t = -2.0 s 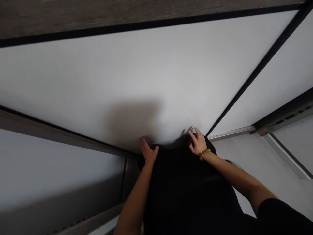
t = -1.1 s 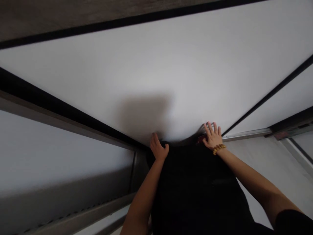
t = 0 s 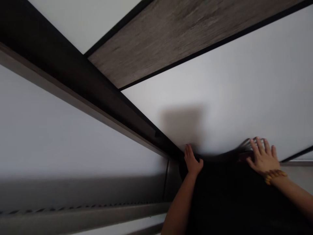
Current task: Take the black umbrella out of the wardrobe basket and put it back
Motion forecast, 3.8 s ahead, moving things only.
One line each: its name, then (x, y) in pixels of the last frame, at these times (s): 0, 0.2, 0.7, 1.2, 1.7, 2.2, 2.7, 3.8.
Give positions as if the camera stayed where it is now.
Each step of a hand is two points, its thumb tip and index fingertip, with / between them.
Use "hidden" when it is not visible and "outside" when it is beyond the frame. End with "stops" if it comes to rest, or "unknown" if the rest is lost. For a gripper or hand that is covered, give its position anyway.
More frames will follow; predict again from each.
white sliding wardrobe door with wood stripe: (235, 85) (237, 84) (280, 75) (284, 72) (309, 67) outside outside outside
left hand: (200, 161)/(189, 145) (199, 162)/(191, 144) (197, 156)/(183, 146) (200, 160)/(194, 145) (206, 162)/(201, 146) (205, 160)/(201, 147) stops
right hand: (246, 155)/(251, 140) (243, 159)/(237, 147) (247, 156)/(252, 140) (246, 158)/(245, 142) (243, 158)/(241, 144) (247, 154)/(255, 138) (244, 156)/(248, 139) (258, 156)/(252, 139)

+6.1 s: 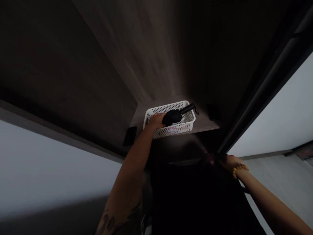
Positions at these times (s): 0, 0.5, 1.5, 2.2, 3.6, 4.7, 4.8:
white sliding wardrobe door with wood stripe: (289, 117) (289, 117) hidden hidden (303, 101) outside outside
white perforated plastic basket: (170, 121) (170, 121) (164, 100) (162, 95) (162, 100) stops
black folded umbrella: (174, 116) (170, 118) (163, 96) (161, 92) (163, 96) stops
left hand: (165, 125)/(166, 115) (161, 126)/(151, 118) (160, 101)/(152, 100) (157, 95)/(151, 92) (166, 154)/(162, 146) (231, 143)/(233, 127) (229, 143)/(229, 126)
right hand: (218, 159)/(221, 158) (187, 130)/(189, 119) (172, 99)/(174, 91) (170, 93)/(172, 87) (230, 127)/(256, 115) (212, 141)/(219, 129) (217, 143)/(224, 131)

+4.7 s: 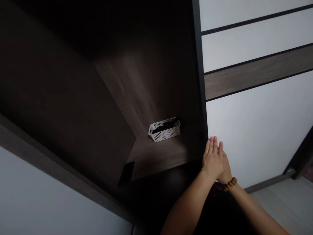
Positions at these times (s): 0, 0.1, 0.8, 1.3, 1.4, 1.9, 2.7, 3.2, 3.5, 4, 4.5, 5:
white sliding wardrobe door with wood stripe: (267, 114) (265, 115) (243, 116) (224, 119) (219, 119) (212, 122) (209, 120) (205, 120) stops
left hand: (225, 156)/(222, 141) (223, 156)/(218, 141) (213, 161)/(209, 145) (196, 165)/(192, 148) (195, 166)/(190, 150) (202, 164)/(193, 148) (192, 171)/(188, 156) (195, 179)/(189, 162) (197, 181)/(189, 167) (189, 195)/(207, 219) (202, 194)/(204, 203) (193, 191)/(181, 177)
right hand: (211, 158)/(212, 144) (215, 158)/(216, 145) (216, 150)/(227, 136) (235, 145)/(248, 129) (234, 144)/(250, 126) (227, 152)/(236, 134) (240, 146)/(249, 129) (239, 148)/(248, 132) (239, 149)/(247, 132) (240, 174)/(250, 197) (240, 180)/(245, 192) (239, 173)/(238, 157)

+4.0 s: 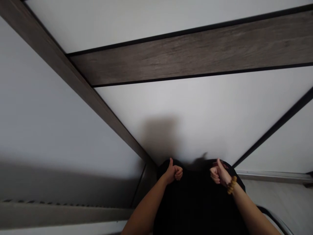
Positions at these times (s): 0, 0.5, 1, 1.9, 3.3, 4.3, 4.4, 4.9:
white sliding wardrobe door with wood stripe: (198, 104) (198, 104) (198, 104) (202, 98) (209, 102) (216, 100) (221, 100) (228, 102)
left hand: (170, 156)/(176, 173) (179, 159)/(180, 165) (175, 155)/(169, 143) (172, 156)/(166, 144) (162, 158)/(152, 147) (163, 159)/(162, 146) stops
right hand: (217, 159)/(217, 175) (216, 162)/(216, 172) (216, 157)/(221, 146) (213, 155)/(220, 144) (202, 160)/(209, 149) (186, 157)/(187, 146) (188, 157)/(190, 146) (186, 158)/(183, 146)

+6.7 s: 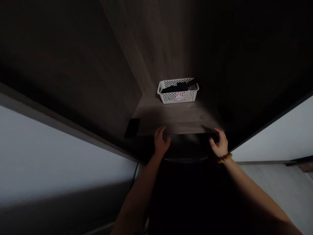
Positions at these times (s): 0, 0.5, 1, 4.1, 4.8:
white sliding wardrobe door with wood stripe: (291, 134) hidden hidden outside outside
white perforated plastic basket: (178, 92) (175, 88) (176, 90) (221, 157) (221, 157)
left hand: (168, 136)/(165, 127) (167, 102)/(159, 99) (165, 102)/(161, 101) outside/(214, 228) (270, 194)/(266, 160)
right hand: (210, 138)/(212, 129) (189, 102)/(196, 97) (190, 99)/(192, 98) (256, 154)/(270, 139) unknown

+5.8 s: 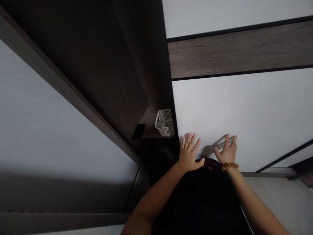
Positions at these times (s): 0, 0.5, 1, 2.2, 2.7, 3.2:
white sliding wardrobe door with wood stripe: (249, 104) (232, 103) (225, 104) (214, 101) stops
left hand: (204, 160)/(201, 139) (194, 155)/(188, 137) (192, 152)/(190, 136) (188, 161)/(182, 146) (187, 166)/(176, 150) (185, 165)/(173, 148)
right hand: (215, 147)/(227, 134) (235, 142)/(254, 130) (225, 145)/(238, 132) (225, 148)/(236, 134) (222, 166)/(223, 148) (221, 164)/(221, 148)

